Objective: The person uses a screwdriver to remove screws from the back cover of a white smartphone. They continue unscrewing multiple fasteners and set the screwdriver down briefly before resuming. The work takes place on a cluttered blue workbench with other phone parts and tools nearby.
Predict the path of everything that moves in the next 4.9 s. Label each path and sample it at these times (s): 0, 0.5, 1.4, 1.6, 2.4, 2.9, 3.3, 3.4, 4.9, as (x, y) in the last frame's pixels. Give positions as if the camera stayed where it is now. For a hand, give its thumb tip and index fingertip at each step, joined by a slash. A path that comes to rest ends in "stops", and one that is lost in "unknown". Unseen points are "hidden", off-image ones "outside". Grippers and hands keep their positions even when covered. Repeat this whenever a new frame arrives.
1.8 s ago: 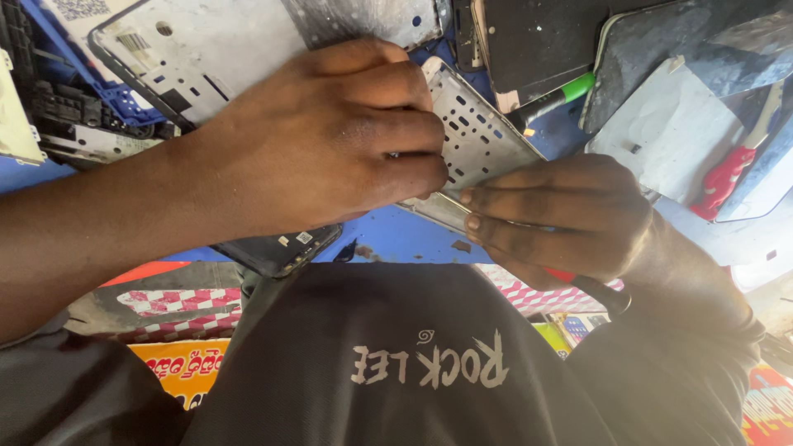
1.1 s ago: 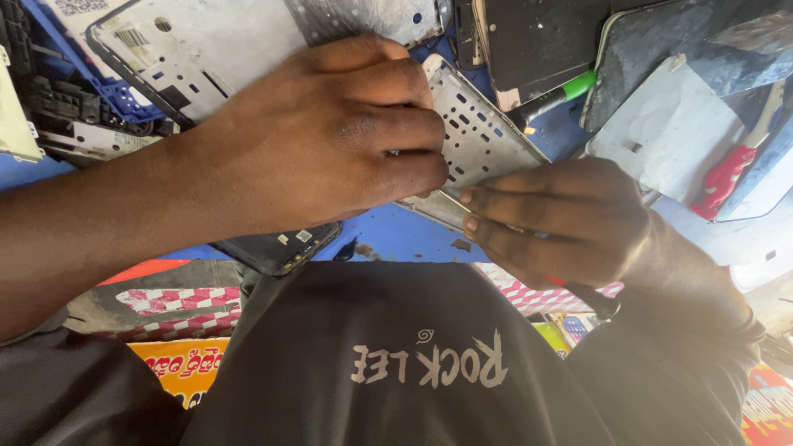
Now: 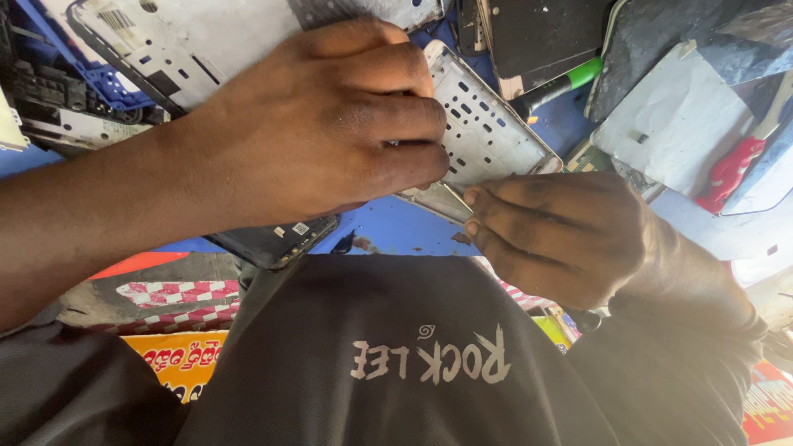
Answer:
red and black screwdriver: (533, 263) (533, 258) (536, 252) (536, 253) (539, 253) (539, 250) (541, 250) (542, 250) (553, 254)
right hand: (470, 233)/(482, 224) (471, 234)/(491, 223) (472, 221)/(491, 220) (473, 225)/(488, 221) (479, 225)/(494, 221) (477, 215)/(492, 217) (477, 217)/(491, 216) (480, 215)/(491, 217) (488, 213)/(498, 215)

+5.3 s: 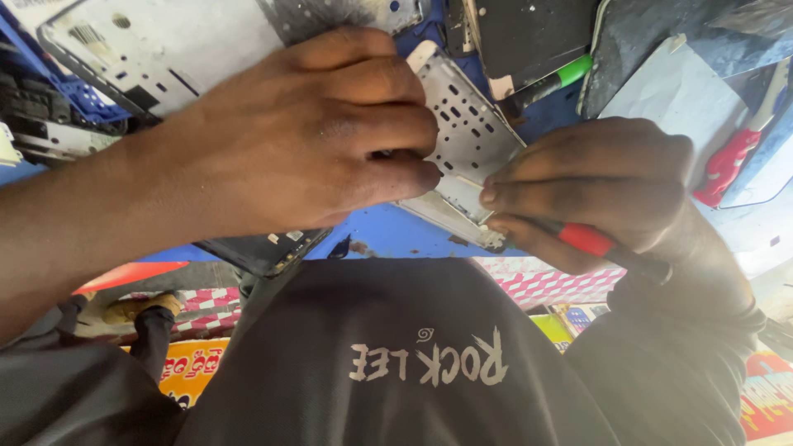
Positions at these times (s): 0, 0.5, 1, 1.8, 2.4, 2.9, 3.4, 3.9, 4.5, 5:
red and black screwdriver: (560, 230) (553, 209) (561, 200) (539, 212) (534, 219) (536, 230) (537, 219) (541, 227) (546, 221) (551, 216)
white smartphone frame with perforated metal plate: (455, 146) (452, 154) (452, 153) (448, 163) stops
left hand: (376, 196)/(412, 177) (388, 182)/(425, 169) (389, 187)/(424, 169) (399, 175)/(408, 160) (381, 187)/(408, 168) (374, 183)/(410, 164) (386, 183)/(412, 165) (380, 180)/(411, 162) (383, 179)/(412, 160) (387, 177)/(416, 161)
right hand: (488, 218)/(497, 205) (486, 212)/(484, 200) (490, 201)/(494, 190) (476, 207)/(474, 191) (474, 216)/(474, 203) (477, 222)/(479, 213) (474, 214)/(473, 205) (473, 219)/(475, 213) (479, 217)/(478, 206) (484, 218)/(486, 211)

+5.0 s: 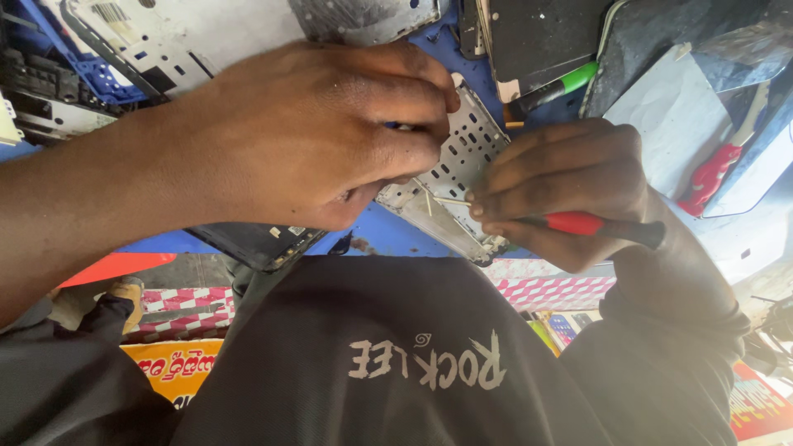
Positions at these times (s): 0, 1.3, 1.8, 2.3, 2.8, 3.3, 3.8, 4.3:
red and black screwdriver: (548, 219) (553, 217) (556, 209) (573, 221) (559, 201) stops
left hand: (388, 176)/(419, 161) (384, 175)/(415, 160) (380, 181)/(412, 157) (384, 188)/(410, 167) (399, 184)/(419, 164) (405, 186)/(430, 165) (396, 180)/(428, 162) (398, 181)/(432, 163)
right hand: (482, 220)/(485, 213) (483, 219)/(490, 209) (482, 213)/(487, 197) (479, 199)/(476, 199) (462, 198)/(485, 191) (464, 196)/(490, 190) (470, 188)/(491, 188) (472, 189)/(489, 190)

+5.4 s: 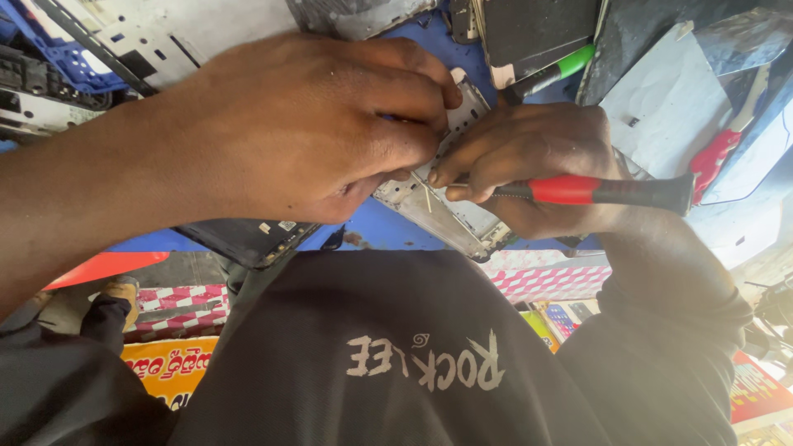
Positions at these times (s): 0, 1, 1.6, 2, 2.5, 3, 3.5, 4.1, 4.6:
red and black screwdriver: (553, 190) (549, 191) (547, 193) (553, 195) (556, 194) (555, 195) (647, 162) (665, 175) (730, 106)
white smartphone frame with perforated metal plate: (442, 164) (440, 163) (441, 164) (441, 164) (442, 165) (443, 165) (449, 191) (457, 162) (461, 161)
left hand: (385, 173)/(416, 156) (383, 169)/(411, 157) (379, 168)/(410, 155) (381, 173)/(414, 155) (384, 173)/(416, 156) (384, 173)/(415, 156) (378, 221)/(455, 149) (366, 189)/(438, 124) (377, 140)/(407, 139)
right hand: (472, 186)/(479, 189) (467, 190)/(474, 191) (472, 194)/(479, 198) (473, 197)/(484, 200) (475, 196)/(487, 200) (473, 200)/(488, 201) (522, 161)/(560, 139) (588, 118)/(607, 93) (699, 66)/(729, 19)

